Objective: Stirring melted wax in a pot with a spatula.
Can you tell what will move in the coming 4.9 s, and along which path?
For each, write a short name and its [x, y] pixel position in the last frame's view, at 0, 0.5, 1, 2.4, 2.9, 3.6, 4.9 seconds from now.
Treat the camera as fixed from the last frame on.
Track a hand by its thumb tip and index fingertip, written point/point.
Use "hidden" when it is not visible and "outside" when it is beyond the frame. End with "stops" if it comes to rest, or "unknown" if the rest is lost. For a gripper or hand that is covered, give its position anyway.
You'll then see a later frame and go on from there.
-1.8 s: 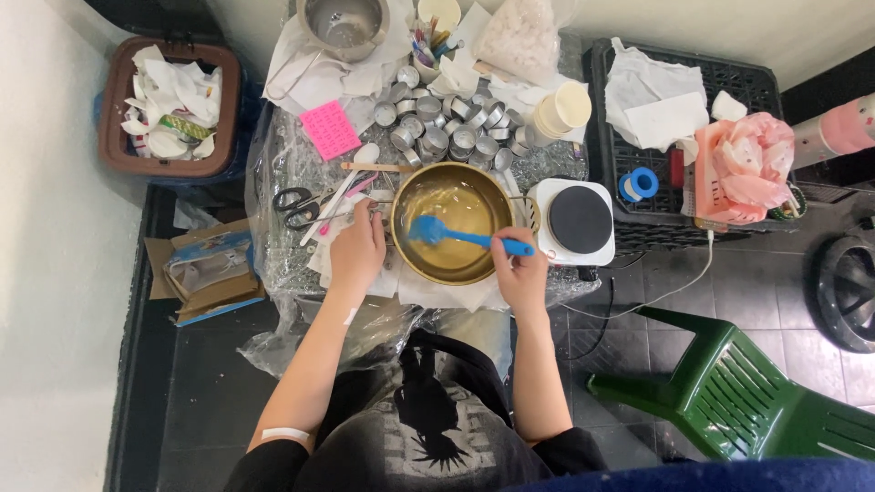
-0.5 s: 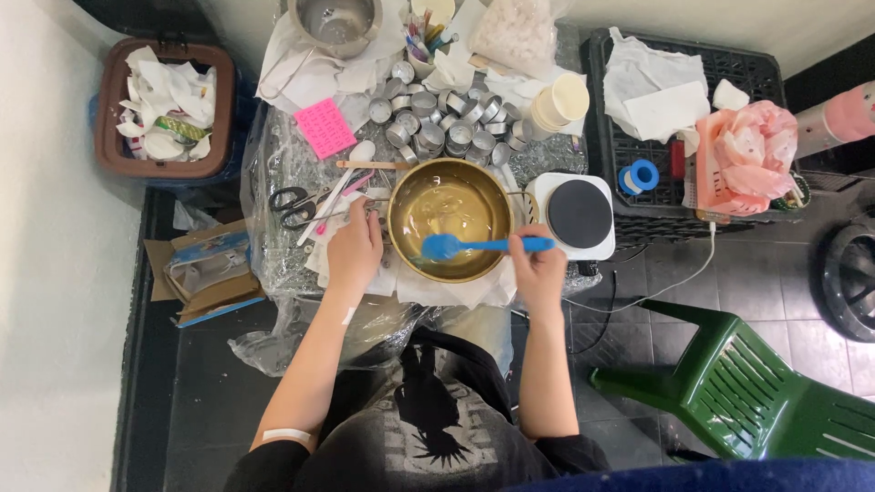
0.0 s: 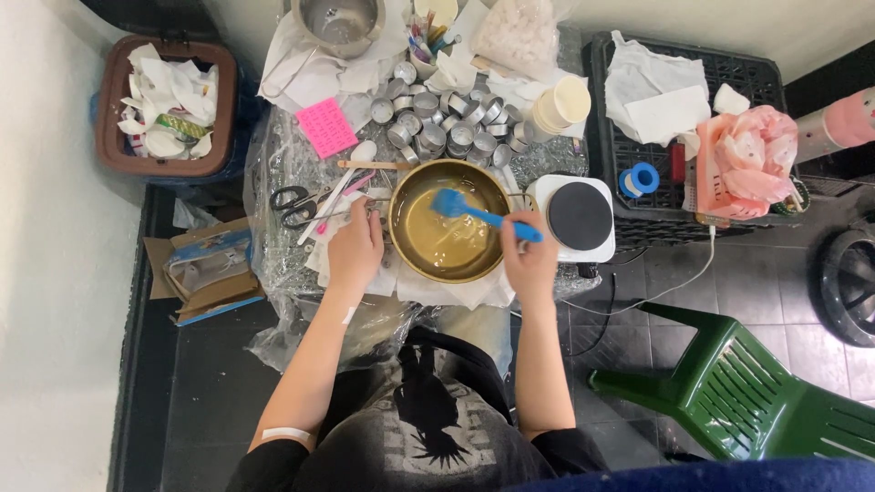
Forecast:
blue silicone spatula: [484, 216] [528, 228] [496, 251] [483, 215] [522, 227] [534, 233] [542, 240]
right hand: [508, 221]/[513, 219] [555, 224]/[556, 226] [518, 241]/[520, 242] [501, 225]/[507, 221] [550, 227]/[551, 230] [562, 237]/[565, 238] [566, 265]/[576, 258]

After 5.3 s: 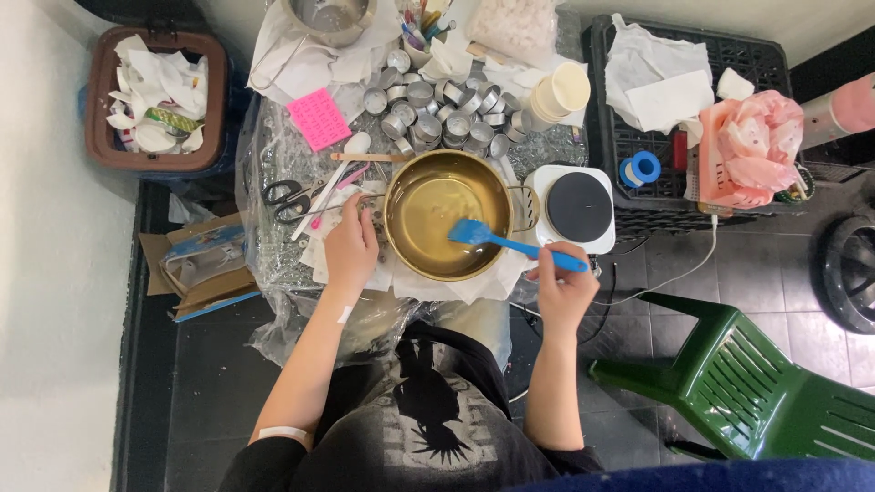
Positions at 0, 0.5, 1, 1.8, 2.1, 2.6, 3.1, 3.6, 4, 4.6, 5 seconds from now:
blue silicone spatula: [515, 246] [472, 229] [518, 243] [505, 262] [483, 231] [479, 227] [472, 230] [479, 226] [480, 240] [473, 227] [492, 247]
right hand: [544, 250]/[549, 245] [489, 245]/[502, 242] [545, 246]/[551, 248] [539, 250]/[538, 264] [503, 236]/[507, 239] [502, 230]/[507, 233] [496, 231]/[499, 232] [500, 233]/[503, 231] [513, 239]/[510, 242] [500, 227]/[499, 226] [535, 237]/[528, 242]

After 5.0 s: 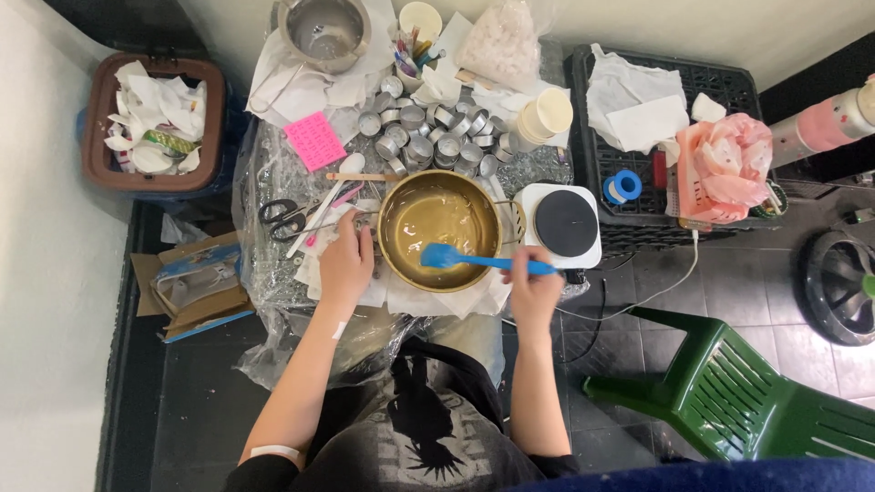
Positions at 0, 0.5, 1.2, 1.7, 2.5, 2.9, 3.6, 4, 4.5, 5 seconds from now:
blue silicone spatula: [485, 261] [492, 261] [459, 258] [485, 260] [458, 256] [474, 273] [479, 250] [452, 251] [471, 242] [479, 240]
left hand: [367, 231]/[356, 211] [366, 231]/[355, 212] [367, 232]/[357, 211] [366, 231]/[356, 211] [367, 232]/[356, 213] [368, 231]/[358, 212] [367, 231]/[355, 211] [367, 232]/[355, 212] [332, 202]/[309, 177] [414, 165]/[406, 147]
right hand: [526, 251]/[520, 255] [530, 253]/[526, 258] [493, 262]/[492, 259] [503, 275]/[512, 272] [475, 272]/[486, 272] [500, 274]/[507, 278] [496, 263]/[504, 266] [475, 266]/[485, 267] [494, 268]/[512, 258] [490, 132]/[490, 119]

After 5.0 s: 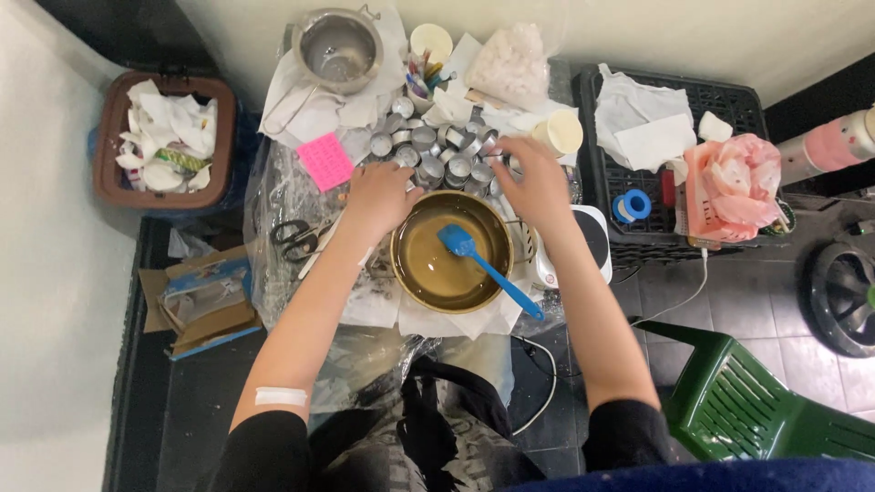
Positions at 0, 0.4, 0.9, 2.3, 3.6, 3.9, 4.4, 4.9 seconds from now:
crumpled white tissue: [451, 104] [448, 94] [482, 160] [604, 240] [603, 252] [612, 219] [606, 255] [601, 228]
left hand: [419, 193]/[410, 174] [414, 173]/[404, 157] [478, 178]/[473, 145] [380, 242]/[366, 222] [381, 246]/[367, 226] [379, 243]/[370, 228] stops
right hand: [495, 162]/[495, 150] [463, 85]/[471, 81] [510, 162]/[501, 148] [606, 242]/[609, 245] [600, 251]/[594, 240] [611, 223]/[608, 206] [613, 257]/[596, 242] [596, 230]/[597, 220]

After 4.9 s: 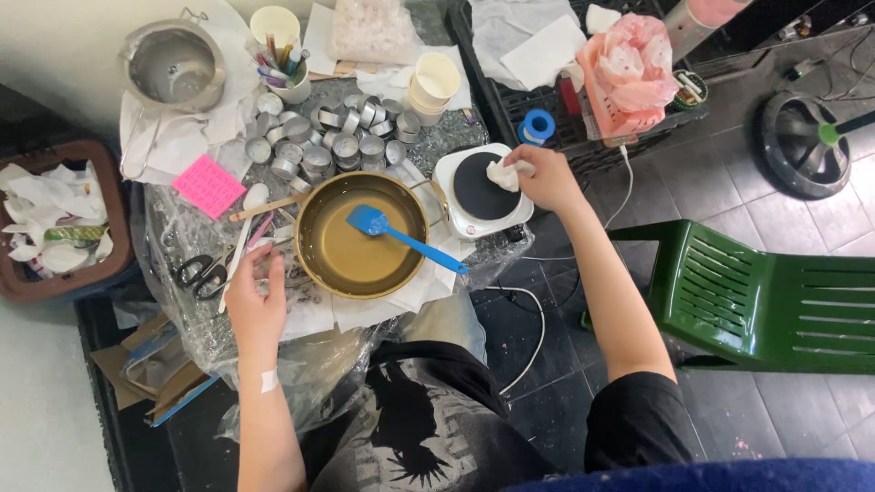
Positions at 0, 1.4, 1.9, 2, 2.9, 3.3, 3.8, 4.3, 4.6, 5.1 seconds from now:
crumpled white tissue: [505, 174] [505, 214] [519, 188] [517, 188] [497, 183] [479, 184] [525, 193] [496, 192] [504, 201] [393, 100]
left hand: [279, 259]/[269, 247] [284, 266]/[272, 250] [284, 263]/[273, 249] [285, 264]/[274, 249] [287, 262]/[274, 247] [287, 263]/[271, 247] [287, 263]/[272, 247] [288, 263]/[271, 247] [289, 263]/[273, 247] [292, 273]/[279, 251]
right hand: [511, 174]/[510, 164] [517, 217]/[501, 208] [531, 184]/[522, 179] [529, 185]/[523, 180] [507, 187]/[502, 175] [489, 189]/[483, 178] [542, 192]/[538, 183] [510, 193]/[505, 186] [526, 207]/[525, 198] [427, 111]/[431, 102]

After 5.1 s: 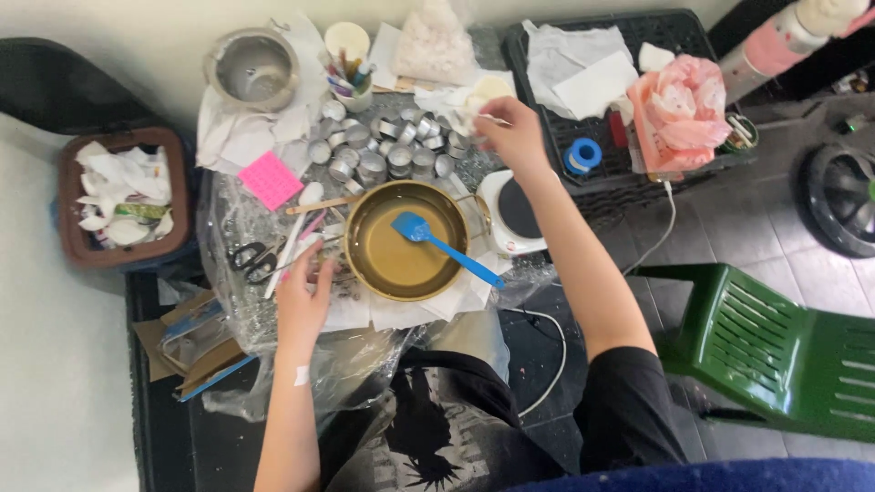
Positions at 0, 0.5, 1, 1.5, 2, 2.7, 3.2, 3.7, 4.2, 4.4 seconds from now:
blue silicone spatula: [444, 249] [444, 249] [434, 238] [431, 243] [427, 255] [455, 256] [433, 255] [447, 245] [466, 240] [440, 248]
crumpled white tissue: [451, 108] [371, 100] stops
right hand: [477, 122]/[482, 113] [473, 216]/[475, 199] [466, 259]/[467, 240] [461, 246]/[462, 240] [461, 252]/[458, 249] [492, 251]/[488, 249] [467, 257]/[464, 254] [475, 256]/[475, 253] [498, 245]/[497, 243] [477, 247]/[474, 246]

